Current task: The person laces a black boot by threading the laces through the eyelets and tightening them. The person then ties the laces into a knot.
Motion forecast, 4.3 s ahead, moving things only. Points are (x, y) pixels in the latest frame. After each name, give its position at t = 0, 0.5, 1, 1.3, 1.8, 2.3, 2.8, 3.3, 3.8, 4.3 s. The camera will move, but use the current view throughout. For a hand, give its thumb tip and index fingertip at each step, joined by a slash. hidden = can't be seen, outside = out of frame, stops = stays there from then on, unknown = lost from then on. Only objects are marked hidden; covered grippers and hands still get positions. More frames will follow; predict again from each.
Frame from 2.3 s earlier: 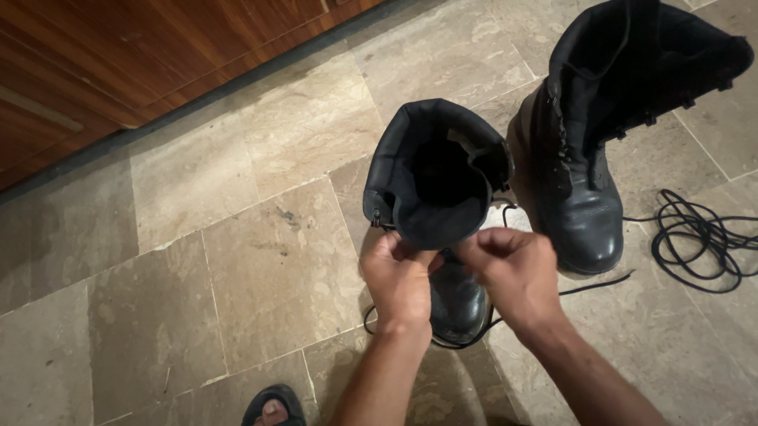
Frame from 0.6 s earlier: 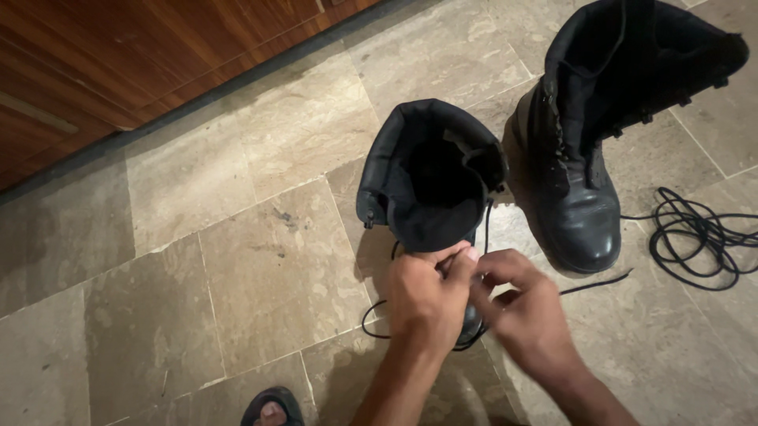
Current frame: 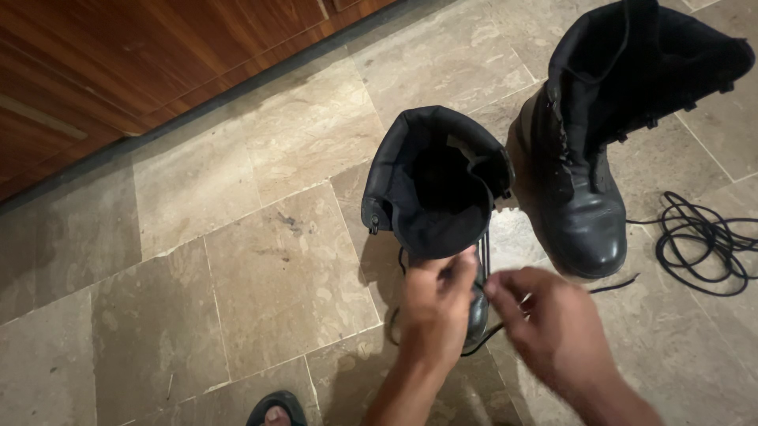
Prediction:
black leather boot: (441, 219) (442, 223) (453, 223) (435, 214) (487, 220) (490, 224) stops
black bootlace: (483, 282) (492, 276) (492, 281) (482, 246) (529, 305) (522, 293) (529, 311) (509, 321) (521, 313) (505, 331)
left hand: (476, 256)/(484, 261) (496, 294)/(490, 294) (487, 306)/(480, 301) (477, 271)/(473, 258) (503, 273)/(493, 265) (499, 294)/(507, 283) (522, 344)/(519, 322) (520, 262)/(511, 254) (510, 351)/(505, 352) (486, 246)/(477, 245)
right hand: (498, 296)/(500, 292) (509, 256)/(489, 263) (497, 245)/(486, 250) (481, 210)/(475, 210) (606, 215)/(586, 226) (646, 232)/(651, 227) (528, 267)/(513, 283) (490, 367)/(489, 359) (537, 253)/(520, 257) (515, 318)/(517, 322)

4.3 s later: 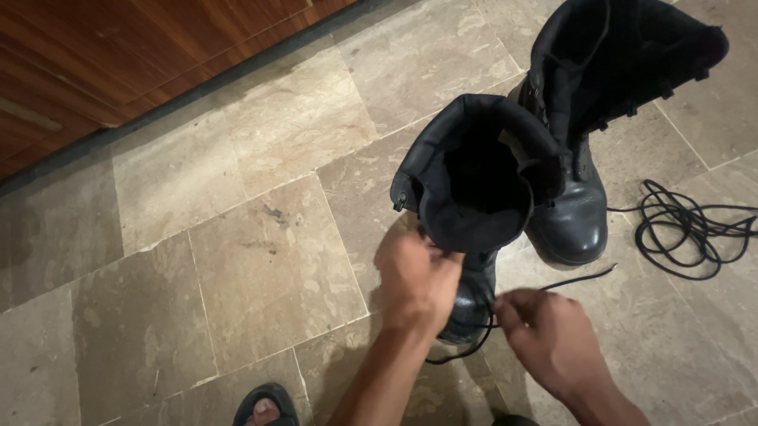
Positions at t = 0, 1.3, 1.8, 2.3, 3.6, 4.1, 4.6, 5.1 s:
black bootlace: (488, 317) (481, 339) (475, 341) (481, 340) (476, 349) (461, 346) (451, 348) (474, 346)
left hand: (468, 233)/(459, 232) (427, 223)/(427, 225) (438, 225)/(437, 221) (442, 224)/(428, 235) (411, 228)/(415, 254) (438, 250)/(417, 258) (449, 257)/(448, 255) (465, 312)/(465, 305)
right hand: (498, 305)/(501, 309) (449, 255)/(444, 247) (453, 266)/(462, 264) (450, 243)/(463, 240) (442, 262)/(441, 248) (458, 297)/(453, 288) (469, 332)/(455, 314) (452, 269)/(451, 278)

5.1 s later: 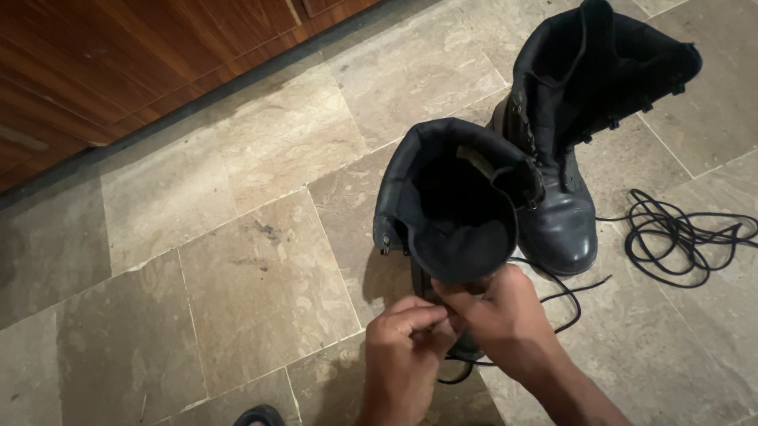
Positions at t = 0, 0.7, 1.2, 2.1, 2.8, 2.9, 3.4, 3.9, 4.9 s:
black bootlace: (462, 357) (465, 357) (460, 367) (466, 354) (448, 340) (458, 328) (455, 317) (447, 352) (454, 328)
left hand: (453, 324)/(453, 316) (452, 288)/(458, 298) (442, 334)/(451, 356) (403, 246)/(363, 208) (435, 273)/(436, 273) (438, 275)/(441, 274) (478, 361)/(477, 357) (433, 262)/(430, 250) (438, 266)/(447, 260)
right hand: (438, 281)/(439, 290) (468, 260)/(456, 269) (468, 239)/(450, 255) (462, 342)/(464, 340) (462, 396)/(453, 392) (454, 372)/(445, 365) (453, 289)/(450, 304) (457, 384)/(455, 375) (461, 316)/(470, 333)

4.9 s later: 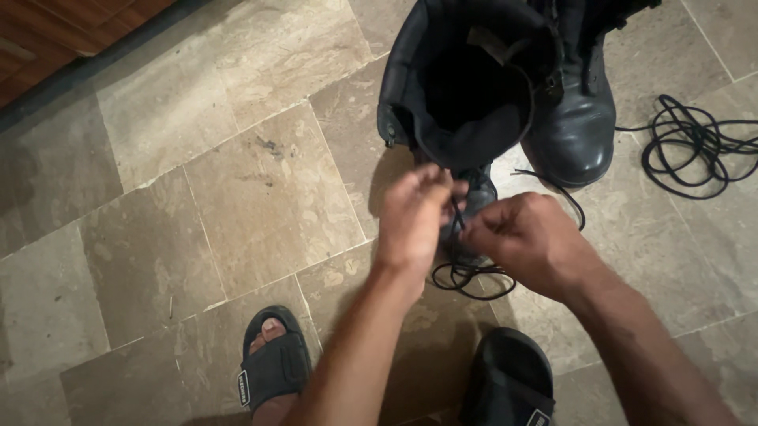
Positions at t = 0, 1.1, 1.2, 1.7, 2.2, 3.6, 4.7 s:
black bootlace: (459, 243) (458, 280) (462, 276) (464, 273) (477, 272) (471, 225) (463, 179)
left hand: (444, 176)/(455, 171) (445, 177)/(421, 165) (465, 155)/(438, 154) (456, 161)/(449, 155) (454, 145)/(460, 163) (225, 72)/(273, 122) (346, 150)/(328, 106)
right hand: (468, 231)/(476, 249) (479, 159)/(485, 153) (486, 151)/(494, 153) (497, 130)/(493, 148) (502, 144)/(504, 166) outside/(757, 103) (555, 170)/(587, 117)

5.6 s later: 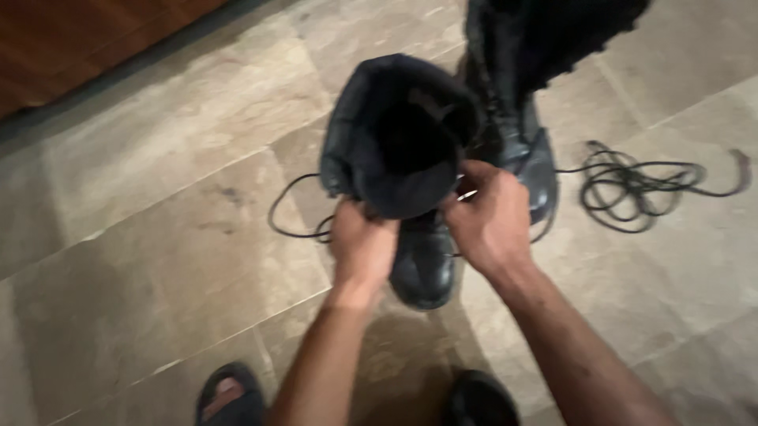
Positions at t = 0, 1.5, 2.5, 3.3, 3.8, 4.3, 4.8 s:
black bootlace: (324, 230) (325, 226) (415, 232) (434, 239) (445, 249) (454, 255) (418, 288)
left hand: (406, 189)/(394, 179) (383, 215)/(383, 216) (416, 237)/(420, 248) (436, 261)/(438, 264) (434, 216)/(434, 230) (456, 336)/(449, 329) (446, 206)/(444, 221)
right hand: (437, 185)/(450, 171) (442, 185)/(446, 194) (430, 197)/(427, 210) (447, 221)/(433, 226) (421, 297)/(423, 305) (453, 210)/(441, 216) (417, 317)/(412, 321)

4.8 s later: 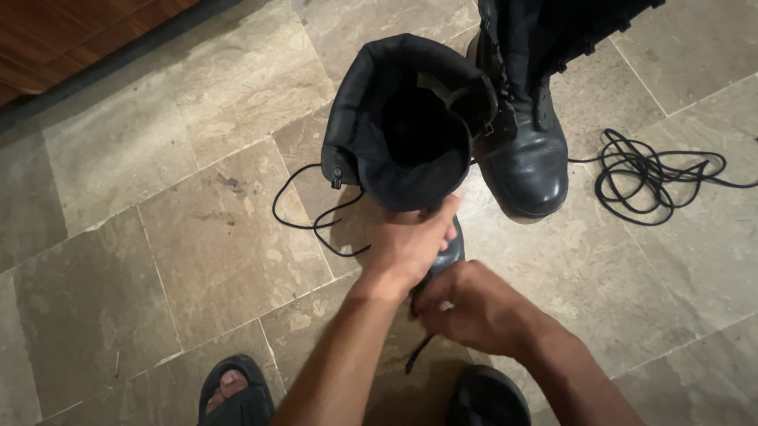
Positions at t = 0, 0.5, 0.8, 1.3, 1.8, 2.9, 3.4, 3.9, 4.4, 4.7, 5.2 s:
black bootlace: (426, 282) (429, 253) (435, 254) (429, 270) (423, 284) (418, 255) (428, 242) (425, 263) (437, 252) (426, 258) (437, 260)
left hand: (456, 196)/(453, 212) (422, 267)/(429, 260) (446, 307)/(447, 296) (412, 193)/(383, 183) (421, 190)/(397, 188) (406, 215)/(416, 210) (442, 275)/(447, 276) (410, 209)/(419, 205) (449, 271)/(454, 271) (414, 207)/(422, 209) (441, 277)/(447, 272)
right hand: (426, 311)/(421, 315) (439, 236)/(426, 229) (451, 201)/(444, 205) (492, 219)/(491, 214) (425, 225)/(421, 209) (430, 253)/(428, 249) (419, 211)/(420, 215) (438, 278)/(445, 293) (427, 211)/(427, 232) (437, 277)/(442, 291) (425, 222)/(421, 227)

